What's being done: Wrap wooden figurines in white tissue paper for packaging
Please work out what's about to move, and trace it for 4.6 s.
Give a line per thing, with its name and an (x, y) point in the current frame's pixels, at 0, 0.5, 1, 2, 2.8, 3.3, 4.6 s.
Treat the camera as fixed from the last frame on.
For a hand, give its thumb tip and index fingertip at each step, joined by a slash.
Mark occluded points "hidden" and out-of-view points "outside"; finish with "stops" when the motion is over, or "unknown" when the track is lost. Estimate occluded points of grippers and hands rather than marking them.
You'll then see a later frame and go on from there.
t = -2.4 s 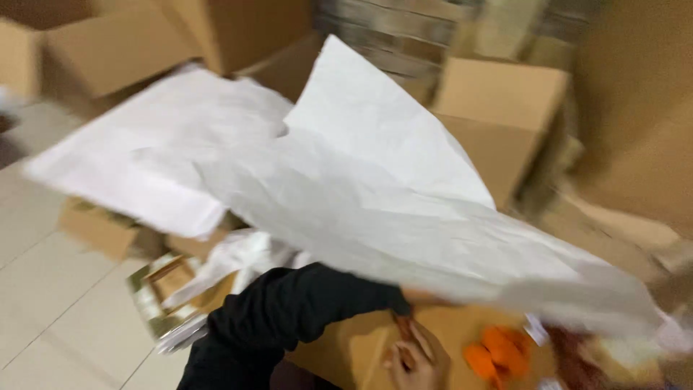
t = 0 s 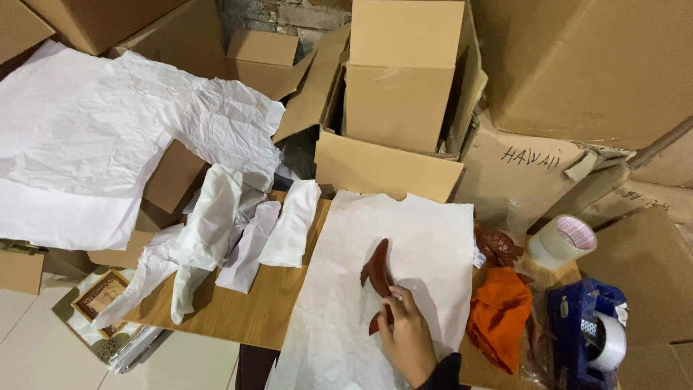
white tissue paper sheet: (379, 295) (380, 307) (385, 296) (385, 264) stops
wooden whale figurine: (380, 284) (379, 257) stops
right hand: (382, 312)/(384, 304) outside/(400, 367) outside/(442, 366) (460, 307)/(475, 296) (382, 320)/(393, 283) (442, 323)/(463, 300) (380, 314)/(391, 278)

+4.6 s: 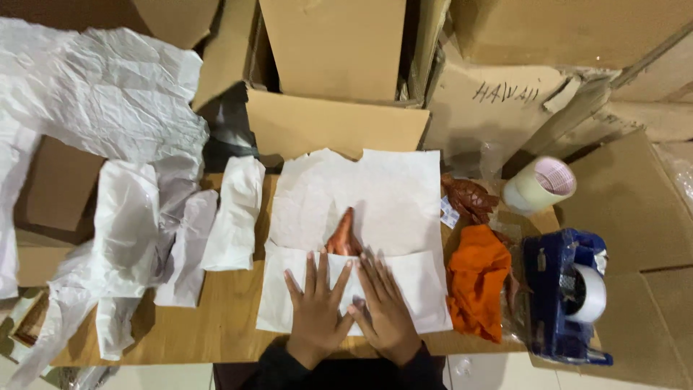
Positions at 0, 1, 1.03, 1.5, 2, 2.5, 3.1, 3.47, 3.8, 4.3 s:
white tissue paper sheet: (355, 245) (354, 256) (354, 256) (352, 251) (354, 255) (356, 276) stops
left hand: (359, 306)/(350, 263) (364, 307)/(350, 267) (364, 307)/(350, 267) (364, 307)/(351, 267) (363, 307)/(350, 266) (363, 307)/(349, 266) (347, 299)/(349, 270) (316, 263)/(333, 251) (295, 265)/(313, 252) (283, 254)/(292, 244)
right hand: (352, 306)/(359, 264) (372, 209)/(367, 179) (364, 198)/(361, 171) (347, 168)/(344, 158) (351, 183)/(347, 179) (353, 253)/(347, 252) (360, 263)/(352, 252) (359, 263)/(344, 254) (362, 262)/(358, 229) (393, 257)/(384, 245)

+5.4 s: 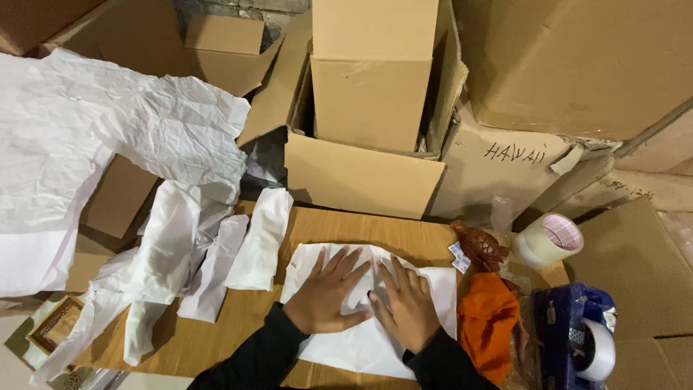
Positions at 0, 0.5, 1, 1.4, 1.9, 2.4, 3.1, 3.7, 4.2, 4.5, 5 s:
left hand: (369, 307)/(370, 261) (339, 301)/(365, 271) (355, 315)/(357, 270) (358, 291)/(360, 262) (353, 298)/(360, 276) (339, 303)/(349, 273) (346, 288)/(355, 254) stops
right hand: (373, 297)/(379, 263) (364, 301)/(376, 265) (375, 299)/(371, 267) (372, 296)/(365, 284) (379, 288)/(376, 287) (379, 285)/(370, 267) (371, 286)/(372, 257) (369, 290)/(375, 262) (371, 293)/(399, 257) (370, 292)/(371, 261) (373, 290)/(374, 261)

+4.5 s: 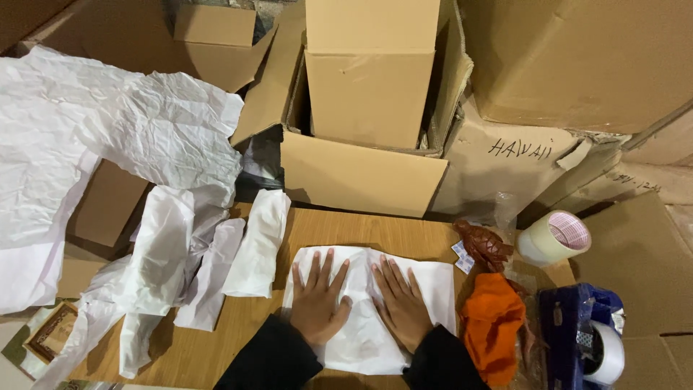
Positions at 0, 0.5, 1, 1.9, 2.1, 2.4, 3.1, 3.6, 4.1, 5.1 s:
left hand: (348, 296)/(347, 262) (351, 296)/(352, 263) (333, 296)/(344, 264) (352, 283)/(357, 254) (345, 285)/(353, 256) (343, 297)/(353, 257) (338, 298)/(352, 258) (337, 299)/(351, 259) (340, 297)/(361, 265) (356, 308)/(356, 297)
right hand: (373, 298)/(373, 267) (376, 296)/(376, 267) (374, 298)/(377, 266) (372, 299)/(377, 266) (372, 299)/(376, 267) (372, 299)/(376, 266) (369, 292)/(371, 260) (383, 293)/(389, 263) (426, 307)/(456, 281) (437, 317)/(437, 323)

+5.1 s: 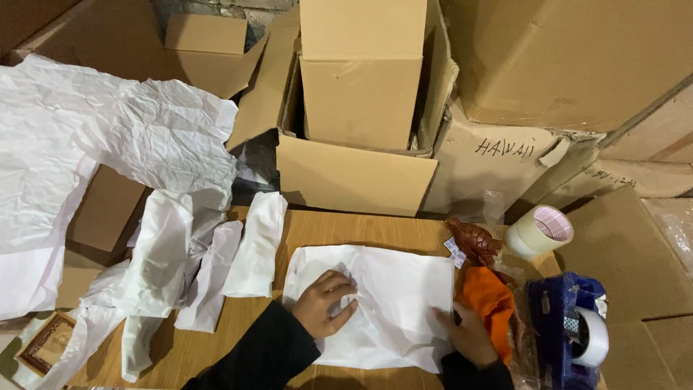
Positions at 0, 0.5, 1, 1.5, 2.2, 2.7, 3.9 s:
white tissue paper sheet: (368, 307) (372, 308) (370, 310) (374, 308) (377, 298) (380, 293) (375, 292)
left hand: (357, 303)/(357, 292) (365, 316)/(370, 299) (363, 317)/(370, 298) (359, 307)/(363, 283) (352, 296)/(361, 271) (355, 303)/(354, 278) (354, 304)/(345, 283)
right hand: (434, 311)/(434, 317) (444, 319)/(437, 317) (440, 309)/(451, 284) (350, 345)/(360, 304) (390, 328)/(372, 307) (368, 387)/(352, 348) (380, 385)/(361, 369)

